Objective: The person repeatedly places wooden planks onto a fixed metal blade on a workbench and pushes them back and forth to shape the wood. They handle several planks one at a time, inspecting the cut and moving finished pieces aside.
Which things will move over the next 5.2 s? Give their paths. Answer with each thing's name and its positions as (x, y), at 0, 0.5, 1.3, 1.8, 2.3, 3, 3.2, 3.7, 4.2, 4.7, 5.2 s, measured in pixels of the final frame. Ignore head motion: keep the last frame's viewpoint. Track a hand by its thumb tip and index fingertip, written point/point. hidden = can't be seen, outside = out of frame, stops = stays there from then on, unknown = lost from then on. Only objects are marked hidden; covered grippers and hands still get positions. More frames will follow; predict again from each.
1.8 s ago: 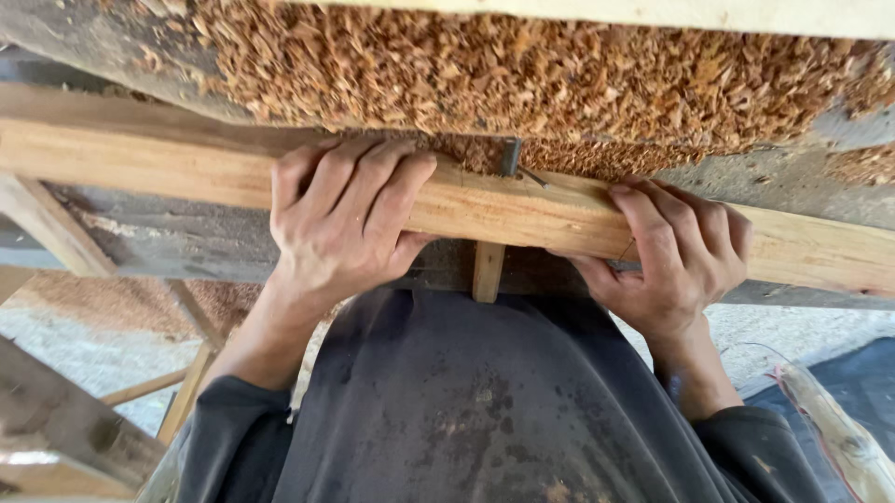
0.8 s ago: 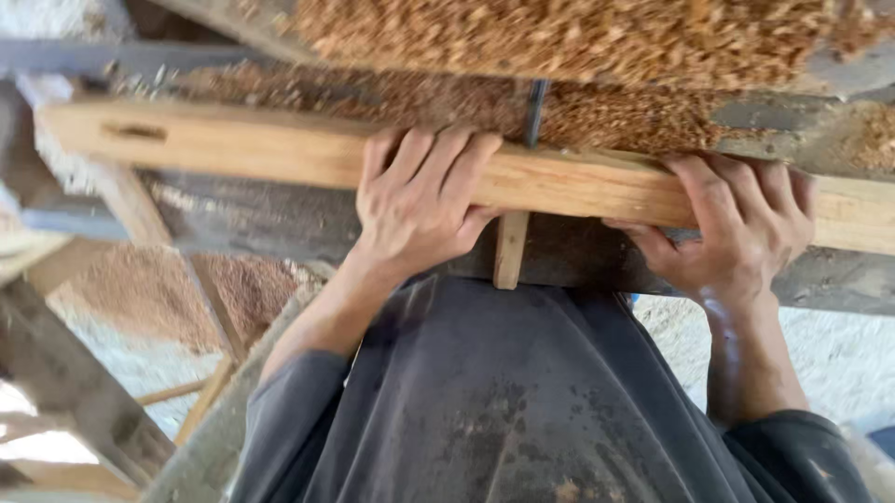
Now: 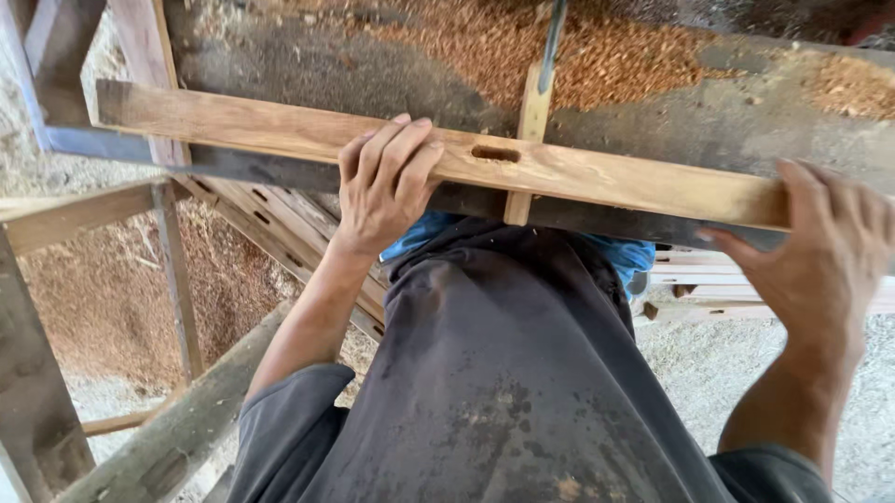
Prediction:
reddish wooden plank with slots: (492, 162) (336, 137) (209, 96) (266, 74) (280, 24) (281, 1) outside outside (285, 26) (297, 4) outside
left hand: (434, 167)/(435, 147) (455, 218)/(422, 149) (432, 177)/(426, 109) (461, 166)/(434, 102) (462, 97)/(442, 68) (447, 77)/(447, 50) (445, 71)/(447, 44) (446, 59)/(450, 23) (460, 91)/(456, 59) (458, 80)/(461, 58) (459, 66)/(462, 46)
right hand: (712, 248)/(794, 167) (606, 238)/(667, 157) (600, 201)/(643, 156) (678, 152)/(696, 139) (721, 108)/(687, 136) (742, 71)/(707, 116) (741, 71)/(705, 112) (759, 43)/(718, 86) (746, 90)/(707, 128) (760, 73)/(723, 118) (765, 73)/(724, 117)

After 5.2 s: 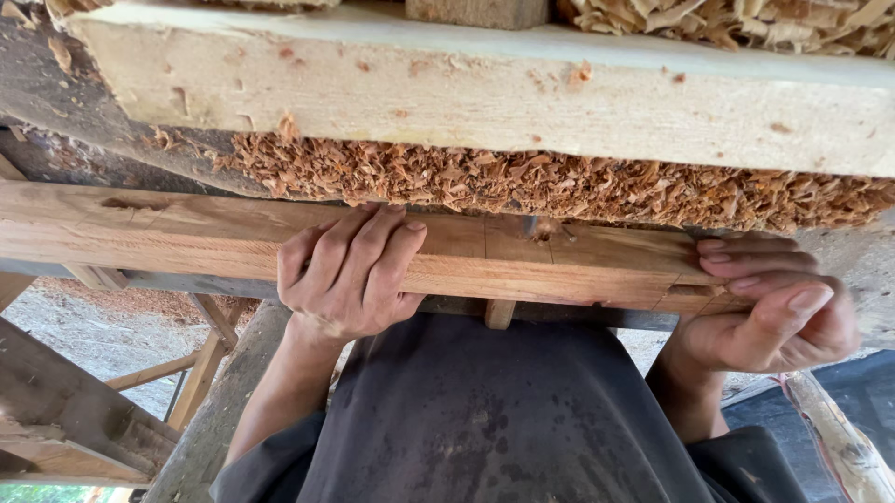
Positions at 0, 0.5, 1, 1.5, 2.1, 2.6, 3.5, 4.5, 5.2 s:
reddish wooden plank with slots: (161, 233) (175, 263) (167, 252) (176, 250) (177, 254) (167, 225) (189, 262) (191, 250) (196, 271)
left hand: (410, 248)/(412, 224) (412, 241)/(406, 214) (433, 250)/(416, 222) (422, 263)/(420, 233) (424, 264)/(428, 229) (423, 241)/(428, 207) (437, 267)/(435, 234) (434, 258)/(438, 215) (449, 263)/(442, 228)
right hand: (817, 291)/(751, 293) (863, 228)/(809, 240) (802, 276)/(751, 277) (820, 289)/(762, 293) (839, 274)/(787, 282) (847, 287)/(793, 286) (856, 271)/(791, 275) (892, 281)/(817, 275) (883, 298)/(813, 260)

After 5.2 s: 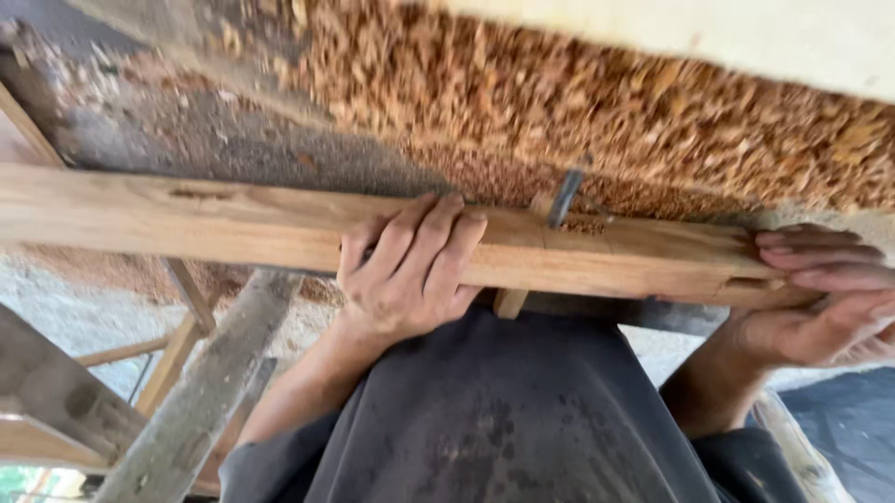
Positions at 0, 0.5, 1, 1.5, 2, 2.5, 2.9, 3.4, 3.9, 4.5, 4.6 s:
reddish wooden plank with slots: (210, 221) (214, 218) (215, 209) (193, 211) (216, 240) (127, 255) (147, 242) (175, 215) (165, 220) (191, 203) (155, 197)
left hand: (475, 235)/(473, 198) (467, 242)/(472, 206) (476, 229)/(483, 190) (477, 230)/(475, 191) (490, 301)/(471, 251) (467, 325)/(413, 259) (452, 298)/(395, 225) (456, 312)/(397, 242) (466, 263)/(418, 205) (454, 228)/(460, 187) (452, 224)/(426, 188)
right hand: outside/(828, 260) (893, 286)/(818, 269) outside/(833, 260) outside/(875, 248) outside/(825, 294) (879, 316)/(775, 312) outside/(792, 299) (854, 260)/(774, 274) (593, 272)/(661, 219) (621, 248)/(682, 205) (612, 252)/(647, 213)

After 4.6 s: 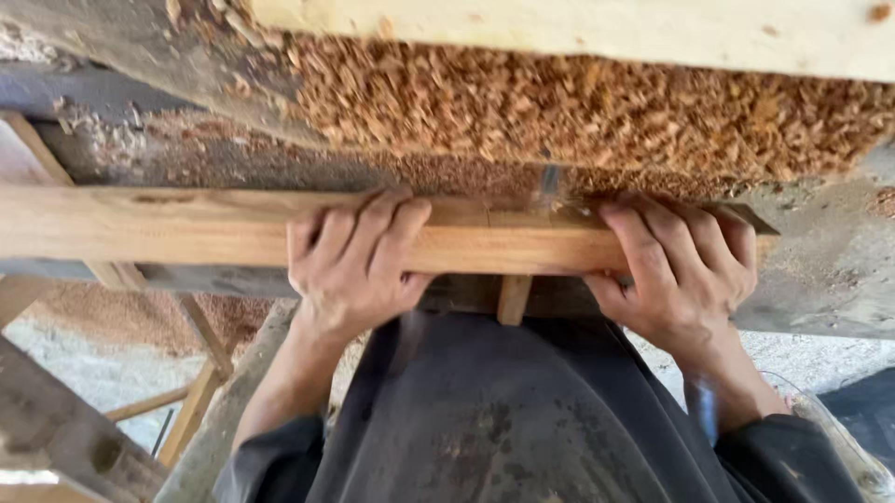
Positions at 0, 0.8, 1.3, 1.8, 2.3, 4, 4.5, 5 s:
reddish wooden plank with slots: (189, 226) (188, 223) (226, 207) (232, 227) (143, 380) hidden hidden (222, 251)
left hand: (447, 230)/(421, 199) (399, 212)/(415, 173) (450, 223)/(465, 184) (425, 322)/(404, 297) (210, 385)/(190, 374) unknown
right hand: (598, 243)/(622, 203) (601, 233)/(628, 197) (642, 242)/(676, 202) (563, 357)/(593, 294) (352, 489)/(326, 434) (352, 404)/(348, 388) (344, 410)/(340, 393) (389, 397)/(386, 373)

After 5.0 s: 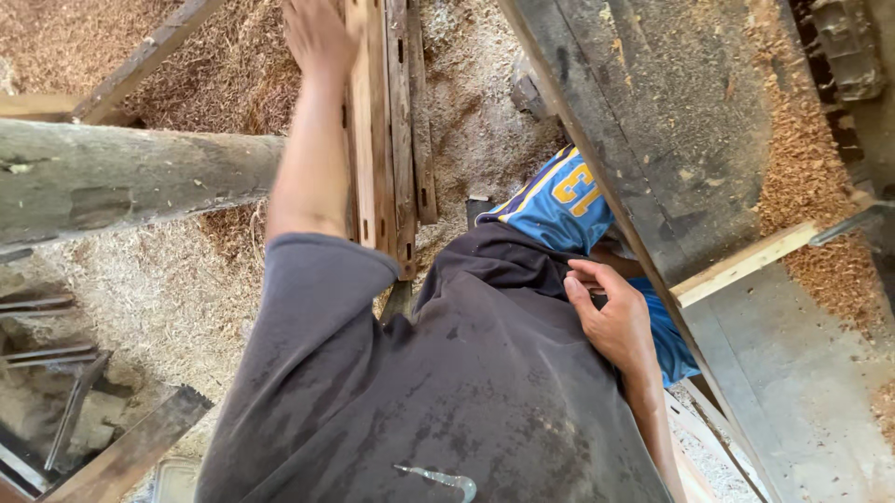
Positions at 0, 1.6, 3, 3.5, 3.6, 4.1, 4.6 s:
reddish wooden plank with slots: (364, 49) (341, 74) stops
yellowish wooden plank with pencil marks: hidden hidden (259, 148) (673, 174) (696, 212) (648, 154) (647, 124)
right hand: (566, 276)/(572, 257) (556, 242)/(564, 228) (630, 327)/(628, 276) (824, 455)/(805, 426) (814, 474)/(790, 450) (848, 466)/(826, 451) (862, 491)/(821, 428)

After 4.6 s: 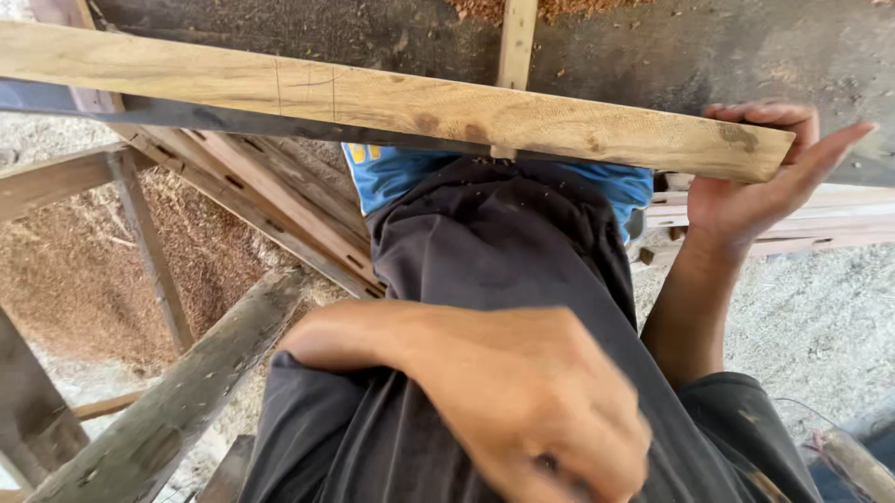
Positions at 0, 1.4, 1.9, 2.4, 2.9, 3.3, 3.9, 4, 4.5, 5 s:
yellowish wooden plank with pencil marks: (301, 88) (343, 106) (465, 114) (467, 106) (468, 95) (843, 37) outside outside outside outside
left hand: (562, 501)/(546, 451) (529, 163)/(539, 101) (383, 132)/(315, 55) (446, 186)/(420, 159) (280, 131)/(165, 39) (404, 114)/(376, 24) (452, 20)/outside (448, 6)/outside outside outside
right hand: (873, 157)/(772, 127) (698, 179)/(742, 141) (726, 158)/(766, 116) unknown

